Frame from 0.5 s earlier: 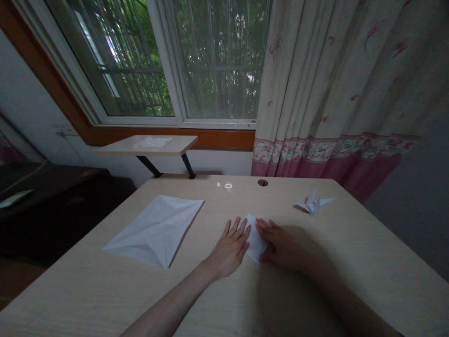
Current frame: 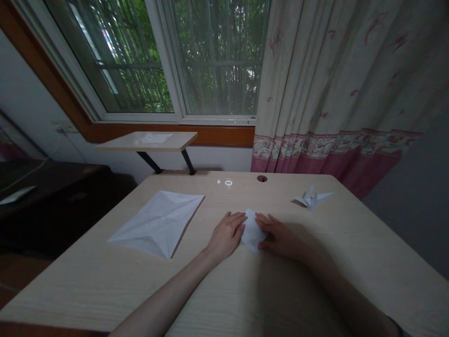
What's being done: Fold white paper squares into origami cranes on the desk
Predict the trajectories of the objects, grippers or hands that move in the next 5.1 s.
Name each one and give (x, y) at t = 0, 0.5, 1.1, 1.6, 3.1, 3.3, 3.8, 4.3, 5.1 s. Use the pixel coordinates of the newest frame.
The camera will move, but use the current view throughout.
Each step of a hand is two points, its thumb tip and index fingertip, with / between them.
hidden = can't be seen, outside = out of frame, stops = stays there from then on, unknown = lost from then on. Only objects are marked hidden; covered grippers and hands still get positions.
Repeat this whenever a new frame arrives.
left hand: (244, 225)/(249, 219) (234, 214)/(239, 208) (253, 240)/(246, 206) (254, 241)/(248, 212) (251, 241)/(251, 216) (251, 240)/(252, 218) (249, 236)/(249, 212) (251, 229)/(244, 219) (244, 226)/(247, 218)
right hand: (257, 248)/(253, 222) (262, 231)/(256, 224) (264, 226)/(257, 217) (268, 224)/(262, 213) (266, 219)/(264, 218) (265, 220)/(261, 217) (264, 224)/(256, 216) (264, 224)/(255, 217) (263, 226)/(255, 222)

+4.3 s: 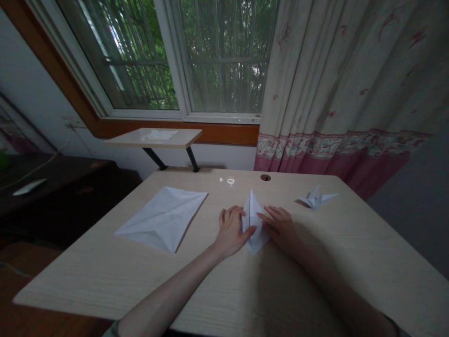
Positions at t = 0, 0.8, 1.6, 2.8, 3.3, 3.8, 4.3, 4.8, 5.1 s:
left hand: (253, 227)/(247, 217) (246, 224)/(249, 216) (238, 221)/(244, 214) (250, 230)/(252, 224) (254, 249)/(252, 224) (255, 253)/(253, 225) (245, 224)/(250, 221) (245, 224)/(247, 218) (244, 223)/(246, 218)
right hand: (266, 222)/(257, 215) (265, 224)/(257, 220) (269, 221)/(263, 206) (265, 226)/(258, 225) (267, 225)/(260, 225) (265, 226)/(259, 225) (265, 227)/(259, 224) (263, 234)/(257, 223) (256, 243)/(254, 223)

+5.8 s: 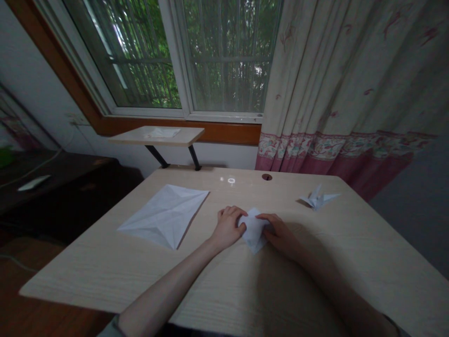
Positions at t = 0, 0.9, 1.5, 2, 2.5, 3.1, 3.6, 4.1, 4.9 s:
left hand: (242, 224)/(248, 217) (243, 221)/(248, 217) (241, 221)/(245, 212) (257, 241)/(248, 221) (257, 245)/(248, 221) (243, 221)/(247, 218) (243, 227)/(252, 223) (247, 231)/(252, 225) (248, 226)/(247, 227)
right hand: (268, 230)/(259, 219) (266, 228)/(259, 220) (267, 223)/(261, 207) (268, 226)/(254, 217) (266, 227)/(254, 218) (272, 226)/(260, 218) (268, 229)/(259, 218) (265, 230)/(257, 226) (266, 224)/(263, 224)

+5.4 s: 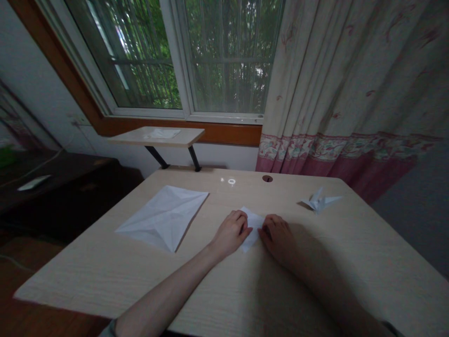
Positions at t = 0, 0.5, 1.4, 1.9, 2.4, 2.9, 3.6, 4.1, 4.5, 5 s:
left hand: (251, 229)/(247, 231) (252, 228)/(248, 228) (244, 226)/(251, 227) (246, 227)/(255, 229) (251, 231)/(253, 229) (246, 228)/(251, 227) (247, 225)/(248, 224) (255, 239)/(247, 231) (256, 240)/(248, 231) (248, 231)/(252, 222)
right hand: (264, 228)/(263, 229) (266, 227)/(264, 227) (274, 228)/(265, 228) (276, 230)/(265, 227) (274, 233)/(257, 221) (275, 235)/(259, 225) (273, 237)/(258, 231) (271, 235)/(261, 236) (273, 234)/(262, 234) (275, 228)/(264, 224)

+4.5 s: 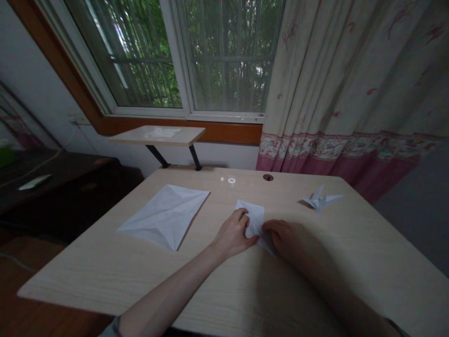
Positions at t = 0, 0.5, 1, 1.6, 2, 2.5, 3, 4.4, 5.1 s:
left hand: (256, 239)/(249, 229) (249, 230)/(253, 221) (245, 225)/(254, 220) (241, 224)/(253, 222) (244, 225)/(254, 223) (248, 224)/(253, 226) (253, 228)/(253, 225) (254, 230)/(254, 225) (253, 231)/(257, 231)
right hand: (274, 233)/(262, 232) (276, 227)/(264, 222) (274, 227)/(264, 223) (267, 230)/(262, 232) (265, 230)/(262, 235) (266, 228)/(261, 231) (265, 225)/(265, 229) (275, 226)/(266, 225) (269, 229)/(258, 226)

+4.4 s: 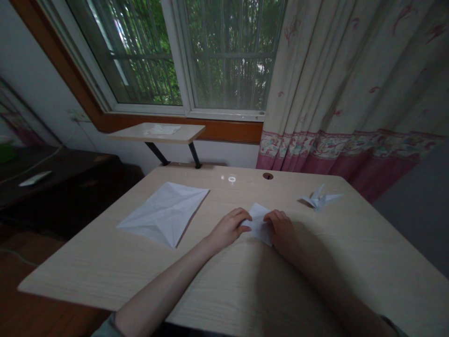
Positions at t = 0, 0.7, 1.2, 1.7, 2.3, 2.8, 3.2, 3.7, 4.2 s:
partly folded white origami paper: (257, 223) (258, 221) (257, 220) (256, 219) (257, 218) (258, 215) (262, 214) (260, 208) (255, 214)
left hand: (253, 229)/(253, 223) (252, 229)/(256, 230) (249, 232)/(253, 231) (243, 227)/(251, 225) (243, 229)/(251, 224) (246, 222)/(251, 223) (247, 217)/(251, 217) (245, 213)/(245, 209) (245, 219)/(248, 213)
right hand: (274, 225)/(265, 223) (268, 228)/(258, 224) (267, 230)/(257, 226) (259, 234)/(256, 224) (262, 231)/(257, 224) (264, 227)/(261, 218) (271, 220)/(274, 205) (273, 220)/(275, 203) (267, 224)/(256, 215)

